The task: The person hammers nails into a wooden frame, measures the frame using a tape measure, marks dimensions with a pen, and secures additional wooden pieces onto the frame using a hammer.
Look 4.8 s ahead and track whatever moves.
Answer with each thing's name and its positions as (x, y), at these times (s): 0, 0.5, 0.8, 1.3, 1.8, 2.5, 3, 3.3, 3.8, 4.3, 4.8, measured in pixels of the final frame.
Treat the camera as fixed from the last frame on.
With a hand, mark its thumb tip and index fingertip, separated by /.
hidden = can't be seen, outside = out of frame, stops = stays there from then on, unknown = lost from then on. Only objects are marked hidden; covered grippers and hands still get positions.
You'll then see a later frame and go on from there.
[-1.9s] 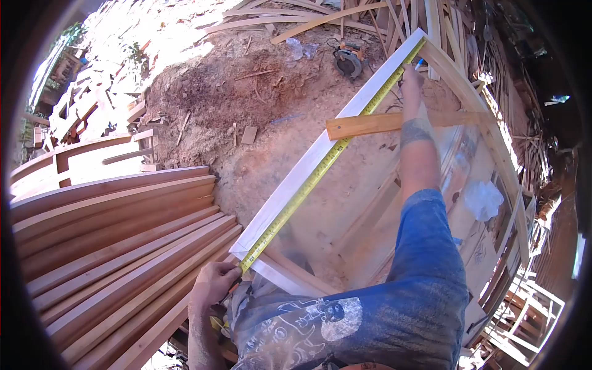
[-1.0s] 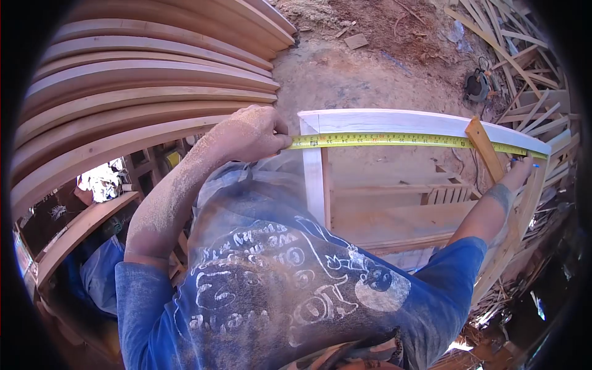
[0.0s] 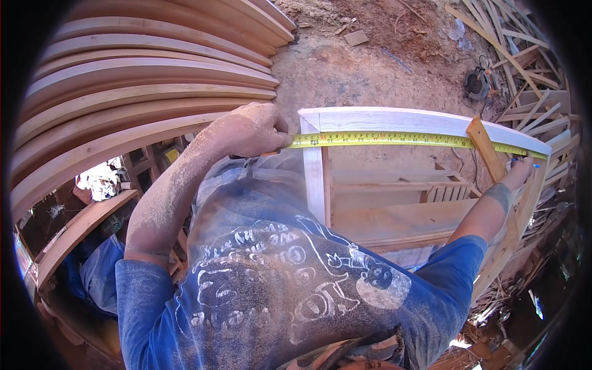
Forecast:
tape measure with yellow blade: (281, 147) (270, 149) (264, 146) (256, 156) (167, 204) (206, 295) (252, 324) (258, 343) (284, 343) (305, 347) (306, 346)
blue and white pen: (535, 166) (534, 165) (534, 165) (538, 201) (459, 312) (394, 342) (376, 357) (366, 361) (410, 337) (431, 325) (432, 323)
left hand: (286, 142)/(277, 141) (285, 144)/(279, 138) (286, 142)/(279, 138) (271, 144)/(265, 136) (174, 205)/(173, 195) (211, 298)/(208, 290) (256, 324)/(254, 322) (258, 337)/(256, 333) (286, 342)/(283, 337) (308, 346)/(304, 343) (309, 345)/(304, 342)
right hand: (527, 155)/(523, 150) (529, 155)/(523, 149) (529, 154)/(525, 147) (539, 185)/(531, 178) (464, 300)/(462, 295) (394, 340)/(391, 333) (375, 355)/(372, 350) (365, 358)/(364, 355) (407, 334)/(406, 332) (426, 319)/(423, 319) (428, 318)/(425, 316)

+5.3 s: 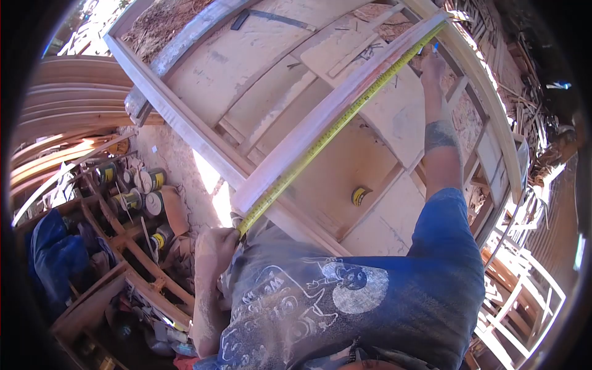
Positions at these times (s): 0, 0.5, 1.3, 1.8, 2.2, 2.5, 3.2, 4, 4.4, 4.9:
tape measure with yellow blade: (237, 235) (232, 236) (231, 236) (231, 236) (231, 235) (231, 236) (230, 240) (230, 262) (237, 243) (243, 235)
blue and white pen: (435, 48) (303, 106) (283, 167) (284, 168) (284, 169) (284, 168) (288, 160) (421, 190) (440, 74) (426, 54)
left hand: (236, 234)/(232, 234) (230, 234)/(228, 231) (232, 233)/(229, 232) (232, 233)/(229, 232) (232, 233)/(229, 233) (232, 233)/(229, 232) (232, 236)/(231, 236) (233, 254)/(231, 255) (238, 241)/(234, 245) (241, 233)/(237, 239)
right hand: (430, 50)/(430, 54) (305, 131)/(273, 115) (259, 180)/(274, 175) (259, 180)/(274, 175) (258, 178)/(275, 175) (258, 179)/(274, 176) (257, 165)/(272, 168) (414, 170)/(400, 171) (434, 63)/(424, 68) (413, 46)/(408, 48)

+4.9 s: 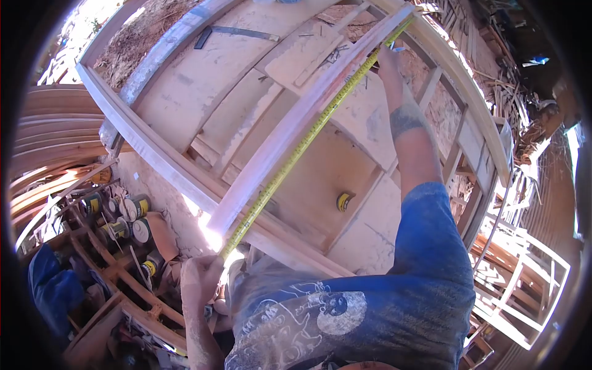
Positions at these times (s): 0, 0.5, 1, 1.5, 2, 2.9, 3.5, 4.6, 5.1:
tape measure with yellow blade: (220, 261) (216, 262) (223, 257) (223, 256) (217, 285) (328, 362) (374, 367) (435, 343) (407, 336)
blue and white pen: (394, 50) (399, 48) (404, 45) (405, 45) (421, 86) hidden hidden (501, 229) (502, 220)
left hand: (219, 260)/(216, 265) (216, 257)/(216, 260) (212, 259)/(210, 258) (211, 259)/(211, 258) (214, 284)/(213, 284) (333, 360)/(328, 357) (378, 365)/(372, 364) (427, 342)/(422, 343) unknown
right hand: (379, 43)/(374, 45) (379, 37)/(376, 41) (379, 37)/(375, 39) (380, 36)/(375, 37) (407, 73)/(393, 76) (481, 315)/(478, 309) (475, 308)/(472, 306) (498, 228)/(495, 228) (497, 217)/(495, 219)

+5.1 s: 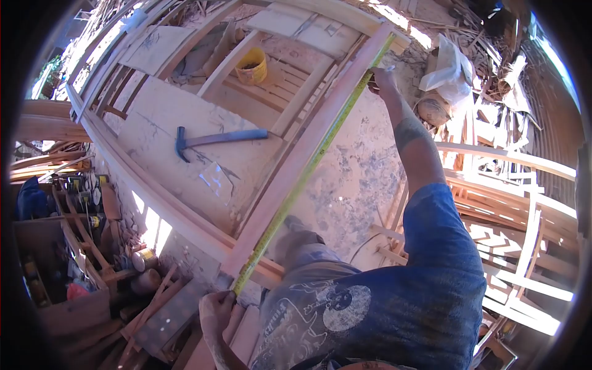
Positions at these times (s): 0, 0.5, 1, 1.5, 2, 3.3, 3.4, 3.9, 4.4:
tape measure with yellow blade: (231, 296) (232, 297) (233, 295) (233, 294) (229, 295) (227, 296) (229, 295) (224, 306) (174, 358)
blue and white pen: (387, 69) (385, 69) (388, 67) (309, 112) (251, 237) (253, 239) (253, 239) (337, 162) hidden
right hand: (370, 68)/(369, 72) (370, 68)/(368, 72) (370, 66)/(369, 71) (291, 102)/(286, 101) (237, 254)/(245, 247) (238, 255)/(247, 246) (238, 255)/(247, 247) (316, 138)/(304, 154) (417, 103)/(394, 109)

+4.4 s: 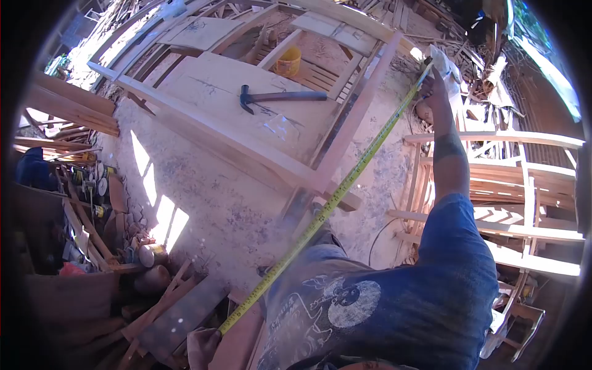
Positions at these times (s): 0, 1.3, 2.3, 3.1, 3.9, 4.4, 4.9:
tape measure with yellow blade: (216, 337) (172, 42) (198, 35) stops
claw hammer with wooden handle: (280, 96) (280, 96) (280, 96) (280, 96) (280, 96) (273, 98) (209, 59)
left hand: (219, 334)/(218, 333) (104, 111)/(111, 112) (195, 28)/(198, 25) (189, 26)/(191, 26) (160, 29)/(162, 29) (103, 60)/(105, 64) (109, 68)/(112, 71)
right hand: (434, 67)/(421, 72) (165, 50)/(179, 38) (148, 71)/(156, 64) (143, 71)/(145, 71) (201, 66)/(204, 66) (262, 98)/(260, 91) (197, 53)/(199, 54)

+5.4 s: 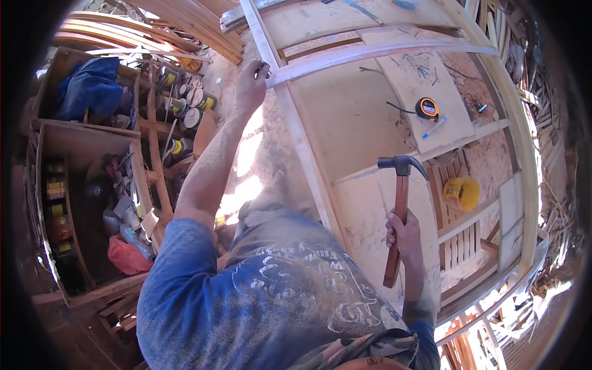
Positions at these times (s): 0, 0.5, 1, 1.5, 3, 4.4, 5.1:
claw hammer with wooden handle: (399, 215) (400, 200) (390, 176) (362, 109) (340, 95) outside (300, 88)
small metal nail: (264, 70) (272, 70) (277, 73) (274, 74) (274, 72) (274, 72) hidden
left hand: (268, 66)/(266, 67) (276, 67)/(274, 66) (278, 71)/(275, 70) (275, 74)/(276, 69) (262, 73)/(271, 77) (249, 97)/(257, 100) (242, 213)/(242, 214)
right hand: (391, 214)/(392, 213) (393, 198)/(394, 198) (383, 186)/(383, 177) (367, 140)/(372, 136) (347, 111)/(353, 115) (359, 2)/(365, 15) (318, 113)/(332, 105)

